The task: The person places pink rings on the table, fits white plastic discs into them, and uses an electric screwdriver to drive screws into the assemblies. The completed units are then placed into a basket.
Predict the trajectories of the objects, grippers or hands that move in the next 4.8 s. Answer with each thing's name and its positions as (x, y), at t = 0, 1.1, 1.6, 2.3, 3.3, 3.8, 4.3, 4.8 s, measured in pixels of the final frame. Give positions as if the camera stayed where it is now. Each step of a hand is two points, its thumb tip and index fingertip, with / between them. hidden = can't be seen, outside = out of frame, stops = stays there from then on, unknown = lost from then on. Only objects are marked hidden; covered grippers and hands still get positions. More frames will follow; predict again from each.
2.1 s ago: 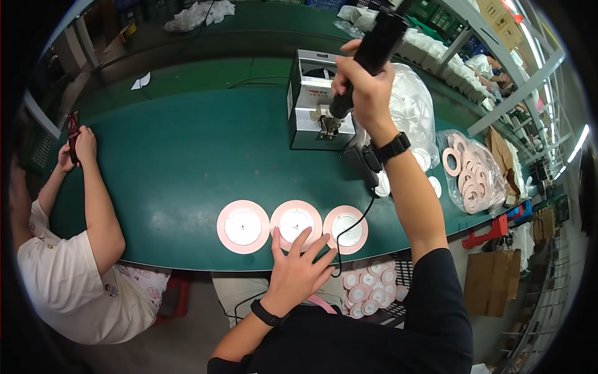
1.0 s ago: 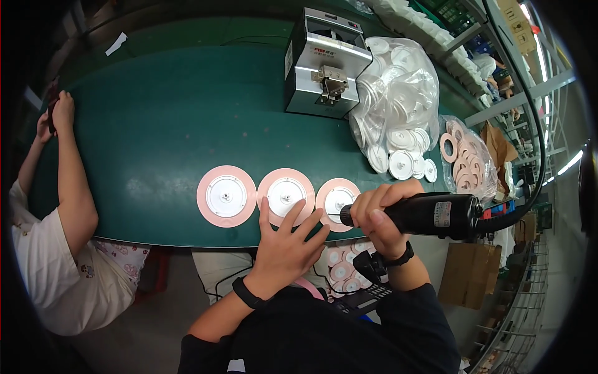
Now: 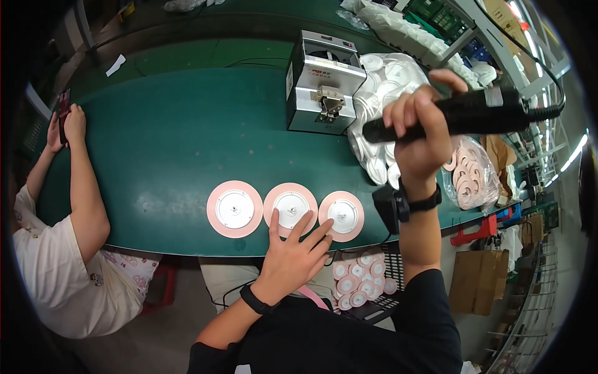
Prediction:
black electric screwdriver: (447, 116) (436, 236) (424, 224) (478, 257) (425, 56) (433, 164) (419, 209) (412, 209)
left hand: (324, 257)/(327, 239) (324, 260)/(333, 232) (322, 259)/(332, 231) (332, 256)/(344, 231) (313, 268)/(320, 237) (314, 270)/(321, 238) (312, 266)/(322, 237) (312, 265)/(322, 236)
right hand: (419, 95)/(425, 68) (412, 234)/(430, 197) (390, 224)/(402, 205) (466, 249)/(488, 206) (388, 51)/(402, 29) (398, 161)/(416, 108) (380, 209)/(402, 188) (375, 208)/(395, 187)

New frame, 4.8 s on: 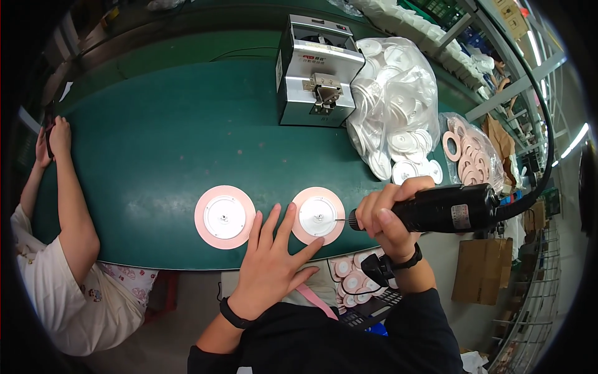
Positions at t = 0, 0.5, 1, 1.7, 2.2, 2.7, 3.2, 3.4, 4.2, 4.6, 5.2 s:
black electric screwdriver: (423, 210) (380, 30) (424, 180) (406, 167) (382, 24) (405, 184) (385, 173) (390, 128) (421, 219) (411, 234) (402, 233)
right hand: (381, 212)/(403, 185) (348, 20)/(360, 5) (380, 177)/(398, 133) (353, 174)/(375, 149) (352, 18)/(362, 0) (359, 189)/(380, 126) (323, 185)/(342, 148) (342, 138)/(356, 83) (384, 222)/(408, 167) (361, 244)/(387, 206) (344, 243)/(375, 214)

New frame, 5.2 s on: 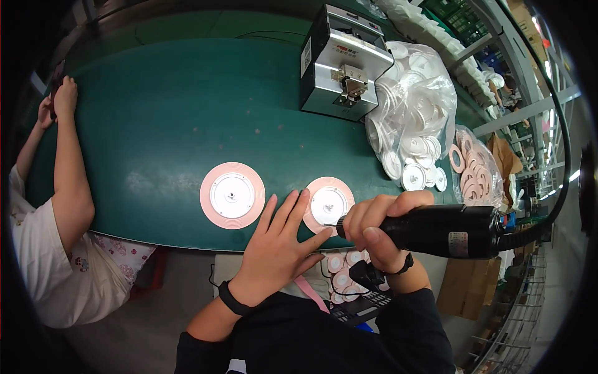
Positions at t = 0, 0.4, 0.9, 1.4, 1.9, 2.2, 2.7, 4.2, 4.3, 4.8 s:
black electric screwdriver: (420, 230) (428, 235) (495, 305) (492, 206) (483, 70) (472, 66) (472, 71) (441, 213) (439, 209) (431, 197)
pink ring with white disc: (329, 206) (329, 206) (422, 254) hidden hidden hidden hidden hidden hidden hidden
pink ring with white disc: (233, 195) (233, 195) (233, 195) (313, 214) stops
left hand: (317, 256)/(329, 230) (316, 254)/(328, 229) (333, 276)/(343, 247) (313, 250)/(325, 220) unknown
right hand: (363, 234)/(396, 209) (391, 238)/(419, 215) (503, 319)/(526, 291) (496, 197)/(516, 159) (470, 43)/(475, 27) (457, 38)/(467, 22) (455, 42)/(466, 28) (411, 207)/(436, 177) (406, 205)/(432, 177) (384, 197)/(414, 178)

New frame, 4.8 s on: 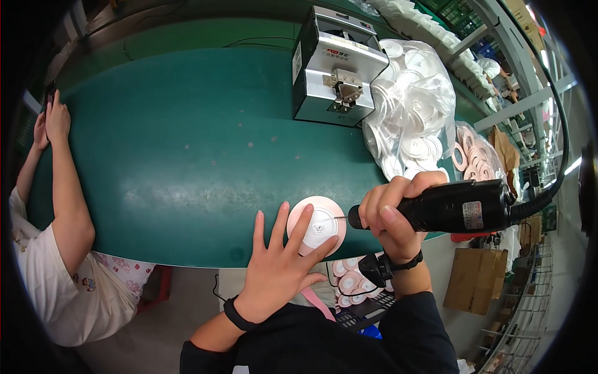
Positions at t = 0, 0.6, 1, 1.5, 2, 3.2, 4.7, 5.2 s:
black electric screwdriver: (431, 209) (436, 42) (444, 110) (416, 179) (407, 161) (394, 154) (381, 138) (370, 129)
right hand: (381, 212)/(412, 189) (407, 20)/(419, 3) (412, 99)/(426, 62) (387, 177)/(405, 136) (372, 165)/(386, 121) (347, 174)/(360, 130) (342, 181)/(350, 141) (336, 169)/(345, 138)

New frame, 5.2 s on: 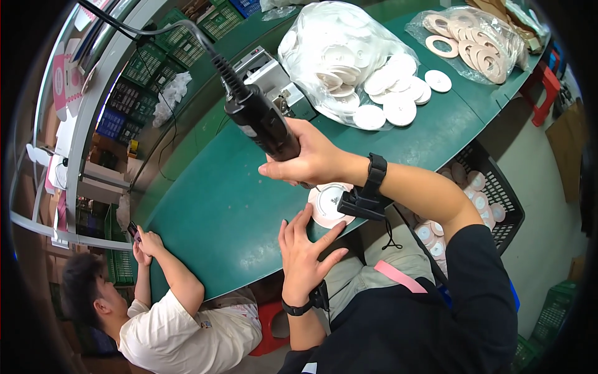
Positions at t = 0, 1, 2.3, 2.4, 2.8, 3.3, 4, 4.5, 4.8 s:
black electric screwdriver: (269, 131) (263, 68) (346, 114) (346, 110) (351, 136) (359, 141) (250, 50) (378, 175) (384, 187)
right hand: (259, 172)/(263, 148) (234, 98)/(230, 78) (290, 185)/(273, 132) (284, 186)/(265, 135) (290, 212)/(274, 177) (291, 216)/(282, 183) (233, 69)/(222, 50) (328, 219)/(308, 163) (318, 223)/(317, 180)

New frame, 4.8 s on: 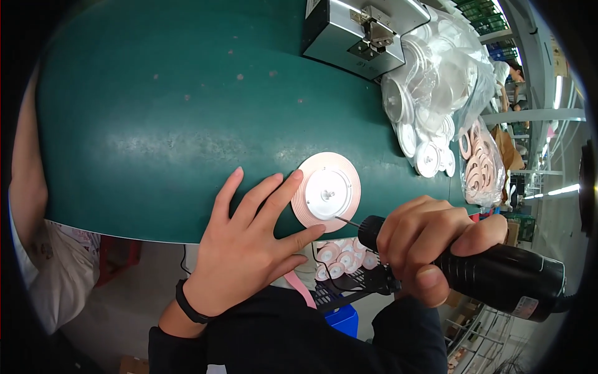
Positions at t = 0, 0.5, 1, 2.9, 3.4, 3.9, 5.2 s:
black electric screwdriver: (464, 264) (431, 155) (414, 75) (370, 124) stops
stack of pink rings: hidden hidden hidden hidden hidden (270, 136) (306, 184)
single pink ring: hidden hidden hidden hidden hidden (222, 126) (203, 134)
left hand: (294, 264)/(319, 230) (284, 237)/(309, 215) (305, 213)/(327, 193) (178, 288)/(179, 288) (134, 298)/(136, 298) (151, 266)/(152, 265) (268, 201)/(270, 166)
right hand: (416, 274)/(472, 236) (410, 191)/(444, 153) (422, 82)/(429, 56) unknown

